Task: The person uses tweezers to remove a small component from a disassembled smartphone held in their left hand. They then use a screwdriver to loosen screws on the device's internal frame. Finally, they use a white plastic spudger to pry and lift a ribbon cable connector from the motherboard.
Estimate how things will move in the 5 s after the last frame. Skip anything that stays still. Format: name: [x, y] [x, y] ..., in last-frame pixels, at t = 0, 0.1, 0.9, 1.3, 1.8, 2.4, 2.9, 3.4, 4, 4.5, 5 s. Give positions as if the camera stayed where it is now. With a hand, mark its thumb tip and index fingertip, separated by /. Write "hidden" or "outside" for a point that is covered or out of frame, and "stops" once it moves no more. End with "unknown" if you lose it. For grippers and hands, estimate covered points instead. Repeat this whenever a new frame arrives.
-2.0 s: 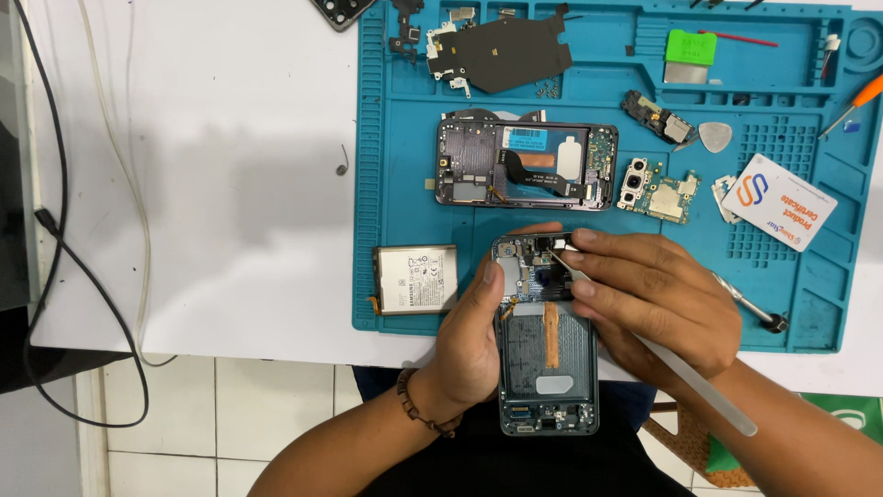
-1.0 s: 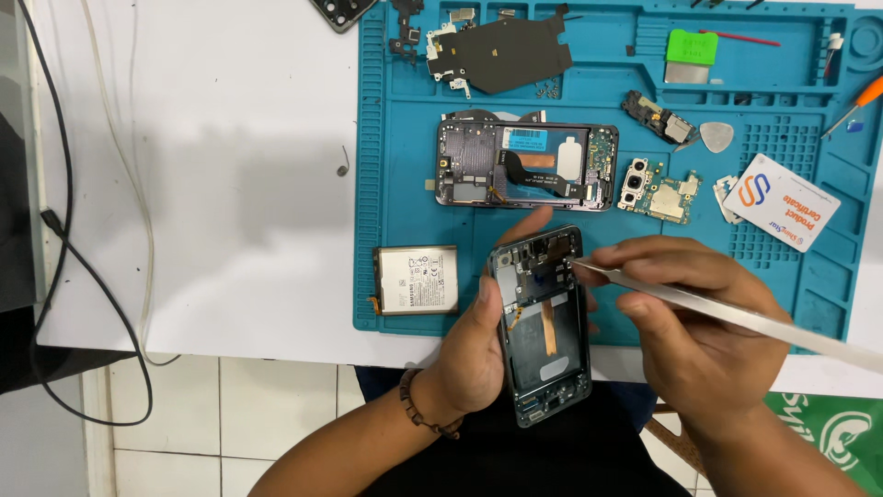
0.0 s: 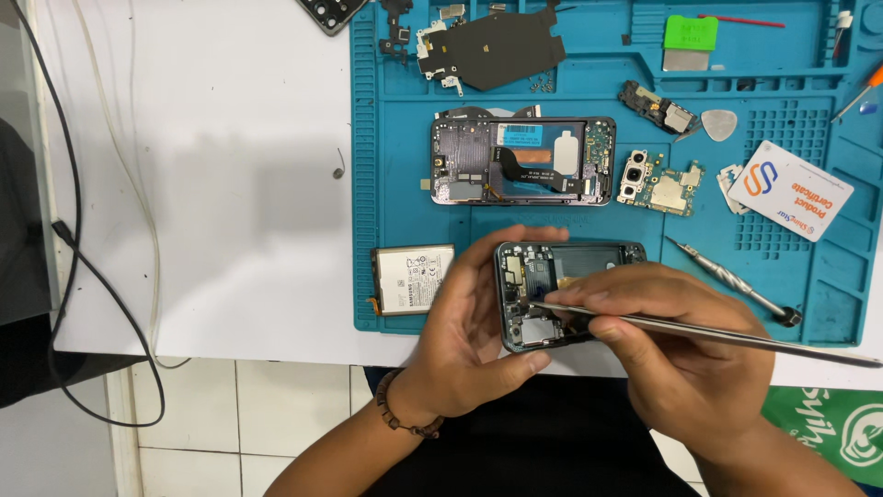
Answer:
dark green opened phone frame: [568, 294] [570, 294] [576, 275] [579, 275] [582, 275] [582, 271] stops
long metal tweezers: [706, 333] [703, 331] [670, 326] [641, 353] [611, 399] [603, 391] [583, 412] [576, 411] [571, 410] [569, 407] [580, 397]
left hand: [542, 355]/[522, 232] [540, 355]/[521, 232] [528, 324]/[508, 217] [522, 294]/[506, 213] [516, 288]/[504, 211] [513, 285]/[503, 209] [510, 282]/[502, 208] [506, 276]/[502, 207] stops
right hand: [594, 320]/[590, 302] [589, 317]/[584, 302] [567, 304]/[566, 295] [550, 318]/[548, 309] [544, 343]/[524, 321] [541, 336]/[525, 313] [536, 346]/[510, 317] [530, 344]/[507, 315] [525, 342]/[504, 312] [526, 340]/[504, 309] [535, 340]/[518, 308]

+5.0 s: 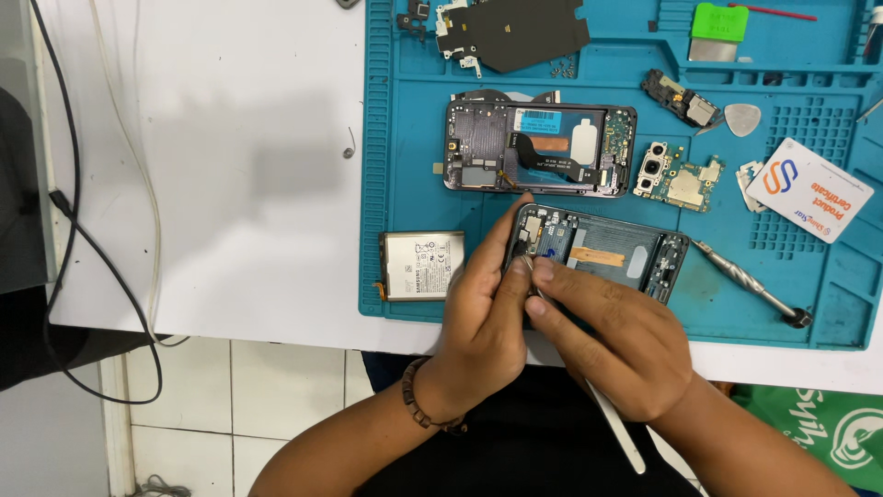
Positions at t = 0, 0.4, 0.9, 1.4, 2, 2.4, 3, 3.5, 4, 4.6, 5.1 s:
dark green opened phone frame: [597, 257] [591, 260] [557, 257] [559, 263] [591, 263] [595, 267] [596, 277] [597, 281] [584, 277] stops
long metal tweezers: [595, 389] [656, 388] [566, 332] [582, 306] [779, 185] [766, 175] [681, 176] [521, 181] [480, 195] stops
small black camera component: [521, 248] [524, 250] [528, 252] [531, 253] [615, 198] [611, 195] [586, 187] [482, 160] [449, 155] [441, 150] [437, 147]
left hand: [518, 258]/[527, 195] [526, 262]/[527, 196] [524, 268]/[526, 197] [526, 267]/[530, 196] [532, 271]/[529, 197] [561, 295]/[521, 202] [569, 318]/[519, 219] [567, 326]/[518, 226] [389, 213]/[402, 184] [409, 193]/[427, 157] [413, 194]/[429, 155]
right hand: [550, 330]/[534, 297] [614, 280]/[578, 261] [538, 249]/[526, 243] [546, 248]/[544, 241] [629, 203]/[615, 192] [628, 196]/[613, 192] [599, 191]/[601, 179] [515, 157]/[497, 158] [471, 142]/[465, 154] [463, 142]/[459, 151] [464, 144]/[457, 152]

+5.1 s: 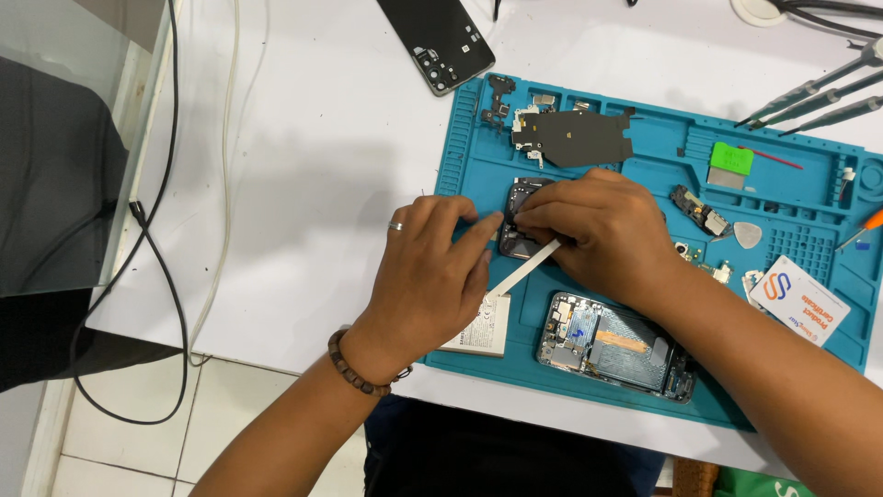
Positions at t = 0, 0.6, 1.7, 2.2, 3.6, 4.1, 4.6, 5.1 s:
dark green opened phone frame: [617, 347] [617, 347] [617, 347] [614, 339] [550, 329] [572, 344] [585, 357] [588, 357]
long metal tweezers: [535, 260] [529, 273] [731, 349] [706, 404] [747, 386] [734, 355] stops
left hand: [480, 254]/[498, 223] [479, 255]/[500, 227] [497, 255]/[516, 220] [508, 258]/[518, 220] [489, 298]/[549, 249] [530, 296]/[611, 288] [549, 299]/[632, 312] [553, 298]/[636, 317]
right hand: [529, 219]/[524, 225] [530, 228]/[522, 234] [686, 270]/[668, 257] [623, 371]/[643, 310] [654, 365]/[693, 346] [677, 343]/[698, 320] [739, 247]/[765, 226] [740, 237]/[768, 238]

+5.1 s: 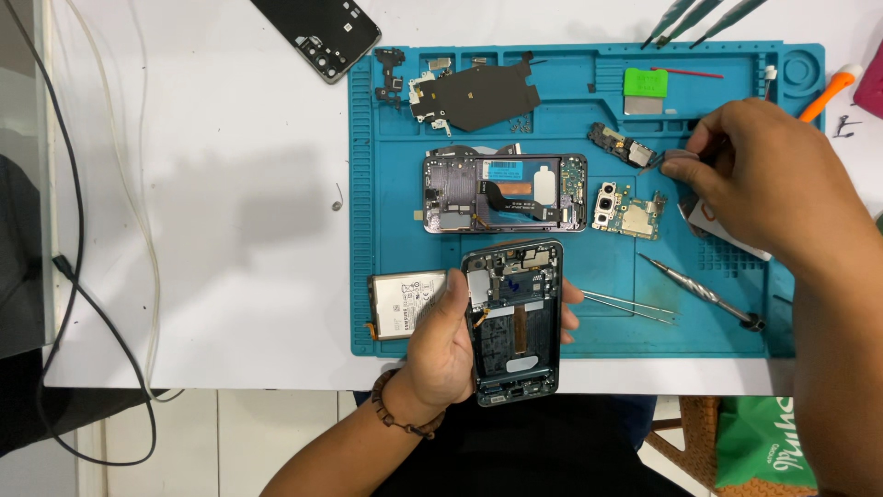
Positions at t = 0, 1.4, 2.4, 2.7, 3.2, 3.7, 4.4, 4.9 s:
dark green opened phone frame: [513, 322] [514, 316] [514, 314] [516, 314] [515, 315] [512, 321] [526, 342] [526, 342]
silver precision screwdriver: [701, 291] [712, 285] [669, 250] [668, 252] [618, 283] [610, 283] [630, 290] [647, 282]
left hand: [458, 271]/[557, 271] [460, 260]/[556, 264] [462, 260]/[553, 259] [462, 259]/[553, 261] [461, 265]/[552, 273] [462, 266]/[551, 267] [476, 288]/[556, 278] [477, 287]/[552, 272]
right hand: [671, 164]/[699, 158] [715, 298]/[728, 281] [644, 256]/[731, 237] [643, 259]/[724, 239] [583, 305]/[668, 315] [603, 295]/[647, 305] [619, 296]/[660, 311] [632, 303]/[681, 289]

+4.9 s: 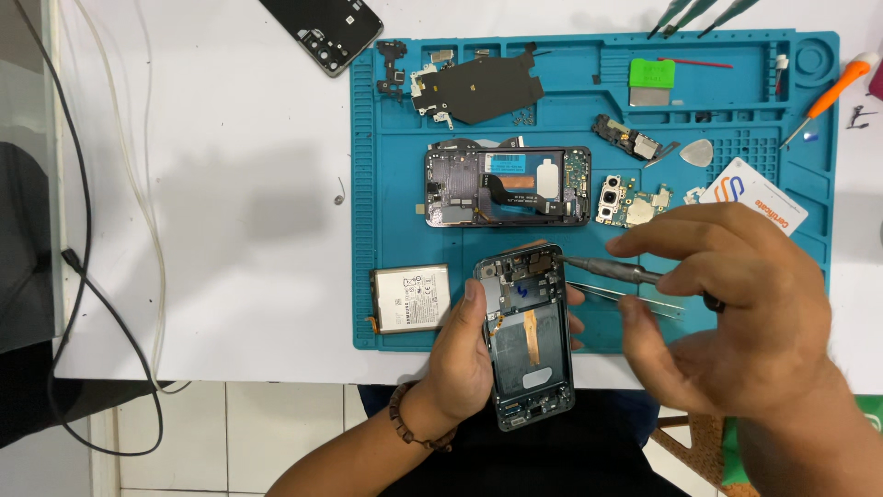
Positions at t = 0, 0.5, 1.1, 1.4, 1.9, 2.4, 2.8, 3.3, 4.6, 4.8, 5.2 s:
dark green opened phone frame: [526, 337] [525, 335] [498, 333] [498, 331] [500, 333] [504, 335] [505, 337] [519, 353] stops
silver precision screwdriver: [643, 275] [658, 275] [647, 253] [627, 254] [613, 269] stops
whitish triangular pry pick: [697, 152] [697, 152] [697, 152] [697, 152] [697, 152] [693, 152] [721, 158] [592, 296] [529, 330] [525, 329] [520, 326]
left hand: [476, 282]/[553, 267] [476, 282]/[554, 268] [432, 284]/[530, 277] [432, 284]/[531, 279] [435, 286]/[535, 285] [447, 288]/[539, 281] [450, 291]/[540, 279] [466, 305]/[551, 280] [522, 320]/[532, 294] [518, 317]/[530, 304] [512, 311]/[526, 311]
right hand: [631, 298]/[681, 283] [622, 281]/[708, 279] [640, 274]/[682, 272] [630, 272]/[639, 270] [694, 219]/[702, 209] [700, 161]/[725, 149] [705, 164]/[733, 161] [609, 306]/[617, 314] [566, 366]/[540, 343] [565, 372]/[535, 345] [563, 381]/[531, 343]

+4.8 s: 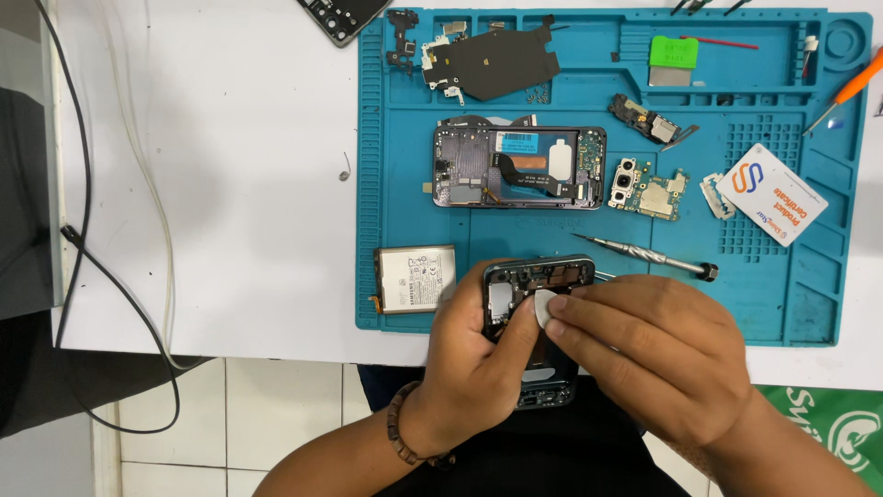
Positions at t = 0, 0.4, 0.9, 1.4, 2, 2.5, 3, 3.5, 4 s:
whitish triangular pry pick: [545, 306] [539, 303] [536, 295] [539, 292] [531, 288] [608, 276] [592, 276] [590, 286] [577, 307]
left hand: [533, 297]/[545, 285] [526, 291]/[540, 292] [526, 285]/[542, 279] [529, 283]/[543, 284] [526, 281]/[538, 274] [528, 288]/[541, 265] [532, 303]/[545, 266] [528, 310]/[548, 261] [542, 328]/[551, 272]
right hand: [582, 353]/[551, 325] [580, 362]/[546, 323] [562, 349]/[542, 315] [561, 346]/[546, 315] [537, 331]/[549, 324] [625, 278]/[644, 273] [604, 284]/[622, 268] [599, 295]/[615, 284] [624, 332]/[594, 325]

